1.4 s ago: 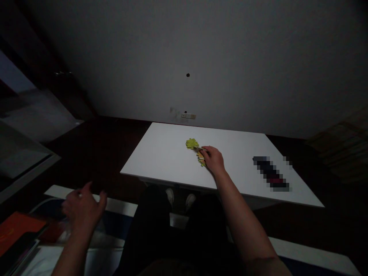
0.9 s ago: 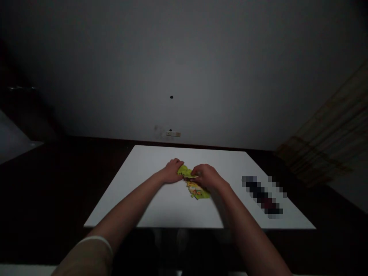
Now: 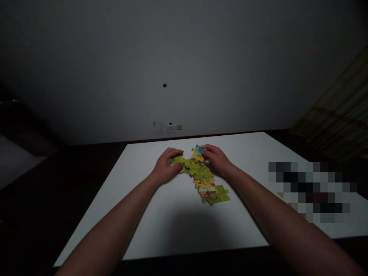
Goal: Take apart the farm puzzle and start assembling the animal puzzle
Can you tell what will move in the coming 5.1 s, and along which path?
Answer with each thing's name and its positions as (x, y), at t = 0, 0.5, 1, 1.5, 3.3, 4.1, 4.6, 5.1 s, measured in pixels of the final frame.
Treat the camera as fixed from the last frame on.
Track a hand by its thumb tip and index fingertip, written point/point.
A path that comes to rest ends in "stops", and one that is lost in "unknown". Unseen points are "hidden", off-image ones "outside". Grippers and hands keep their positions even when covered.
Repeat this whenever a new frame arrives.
pile of puzzle pieces: (205, 181) (205, 181) (205, 181) (207, 183) (221, 157) (218, 155) stops
blue and yellow puzzle piece: (198, 153) (206, 158) (208, 159) hidden hidden (191, 173) (190, 175) (181, 174)
orange and yellow striped puzzle piece: (178, 160) (172, 154) (170, 158) (195, 156) stops
left hand: (183, 163)/(183, 153) (174, 152)/(170, 148) (167, 156)/(171, 150) (188, 174)/(191, 160) (202, 163)/(205, 149) (181, 171)/(187, 159) (186, 178)/(191, 168) (183, 183)/(185, 165)
right hand: (199, 150)/(202, 155) (208, 154)/(204, 153) (210, 154)/(206, 155) (195, 174)/(189, 167) (219, 148)/(217, 146) (195, 162)/(191, 161) (201, 157)/(200, 153) (203, 162)/(203, 154)

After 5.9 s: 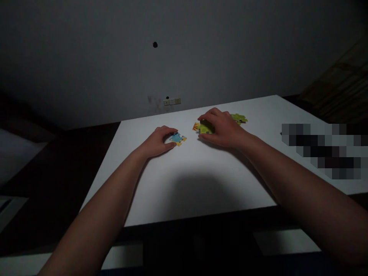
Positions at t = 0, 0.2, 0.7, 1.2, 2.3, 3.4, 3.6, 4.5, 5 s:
teal and olive puzzle piece: (205, 129) (203, 132) (201, 134) (202, 136) (199, 142) (192, 140) (192, 150) (193, 153) (193, 154)
left hand: (175, 144)/(178, 133) (178, 144)/(179, 133) (180, 142)/(184, 127) (179, 143)/(185, 128) (179, 141)/(180, 126) (175, 141)/(180, 128) (175, 141)/(180, 128) (182, 156)/(197, 154) (199, 166)/(193, 148)
right hand: (200, 135)/(196, 121) (201, 138)/(192, 125) (205, 138)/(192, 129) (203, 138)/(193, 130) (202, 139)/(192, 135) (196, 140)/(193, 137) (196, 145)/(193, 147) (205, 134)/(200, 130) (205, 133)/(202, 131)

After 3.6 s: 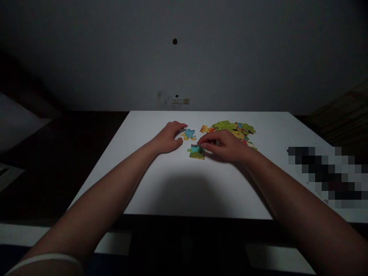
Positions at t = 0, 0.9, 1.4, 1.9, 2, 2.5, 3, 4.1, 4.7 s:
teal and olive puzzle piece: (197, 152) (196, 155) (196, 156) (196, 154) (197, 154) (197, 155) (197, 156) (193, 160) (193, 159)
left hand: (180, 140)/(187, 128) (185, 155)/(200, 157) (201, 168)/(197, 150) (187, 153)/(203, 149) (192, 155)/(201, 145) (186, 160)/(200, 158) (196, 163)/(196, 151) (189, 153)/(205, 154) (185, 160)/(206, 155)
right hand: (202, 147)/(197, 149) (210, 138)/(205, 134) (210, 138)/(208, 135) (209, 141)/(204, 138) (208, 140)/(204, 138) (207, 141)/(203, 138) (207, 139)/(204, 135) stops

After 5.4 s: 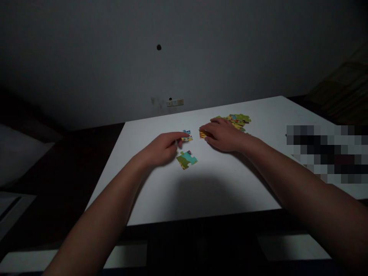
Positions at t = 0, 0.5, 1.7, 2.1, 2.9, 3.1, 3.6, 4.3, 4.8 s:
orange and yellow striped puzzle piece: (204, 133) (205, 136) (196, 151) (192, 148) (186, 143) (183, 143) (185, 143) (191, 153) (197, 164)
teal and olive puzzle piece: (186, 159) (183, 160) (170, 167) stops
left hand: (177, 149)/(189, 138) (182, 168)/(192, 148) (174, 142)/(179, 141) (176, 142)/(182, 141) (183, 145)/(189, 138) (180, 144)/(188, 133) (182, 146)/(180, 144) (191, 152)/(194, 143) (195, 160)/(199, 156)
right hand: (206, 137)/(199, 133) (212, 138)/(202, 134) (198, 149)/(192, 145) unknown

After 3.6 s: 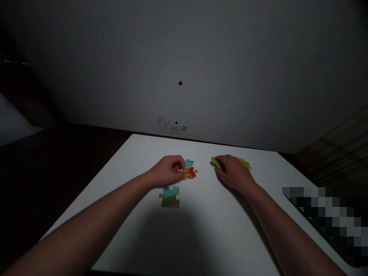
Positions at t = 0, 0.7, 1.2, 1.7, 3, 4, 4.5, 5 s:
orange and yellow striped puzzle piece: (189, 173) (193, 186) (196, 200) (198, 203) stops
pale blue and green puzzle piece: (217, 162) (215, 164) (216, 163) (209, 164) (192, 169) (188, 162) (180, 163) (191, 172)
green and yellow puzzle piece: hidden hidden hidden (218, 160) (212, 178) (213, 189) stops
left hand: (185, 176)/(183, 172) (194, 185)/(197, 176) (196, 196)/(200, 192) (194, 177)/(197, 173) (190, 168)/(189, 162) (186, 162)/(183, 162) (177, 158)/(175, 163) (188, 168)/(186, 171)
right hand: (217, 167)/(214, 161) (217, 169)/(211, 162) (217, 166)/(211, 163) (206, 163)/(205, 160) (205, 174)/(198, 171) (199, 178)/(196, 181) (205, 180)/(196, 177) (200, 174)/(195, 169)

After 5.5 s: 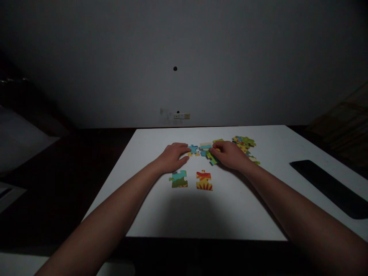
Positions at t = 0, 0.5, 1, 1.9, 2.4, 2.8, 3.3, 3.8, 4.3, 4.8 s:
pale blue and green puzzle piece: (206, 150) (205, 151) (204, 149) (204, 147) (198, 145) (196, 144) (195, 143) (193, 142) stops
green and yellow puzzle piece: (213, 159) (213, 159) (213, 159) (213, 159) (213, 159) (213, 159) (213, 159) (213, 159) (207, 159) (198, 153)
left hand: (189, 158)/(192, 153) (188, 158)/(191, 154) (189, 158)/(193, 154) (191, 159)/(195, 157) (188, 163)/(192, 158) (191, 162)/(195, 150) (193, 162)/(194, 144) (192, 160)/(193, 145) (191, 161)/(195, 145) (192, 161)/(198, 144)
right hand: (209, 148)/(213, 156) (212, 155)/(208, 156) (212, 156)/(205, 153) (213, 153)/(211, 154) (207, 155)/(204, 152) (205, 155)/(202, 152) (206, 163)/(197, 161) (206, 164)/(198, 163) (207, 149)/(202, 149) (203, 154)/(200, 146)

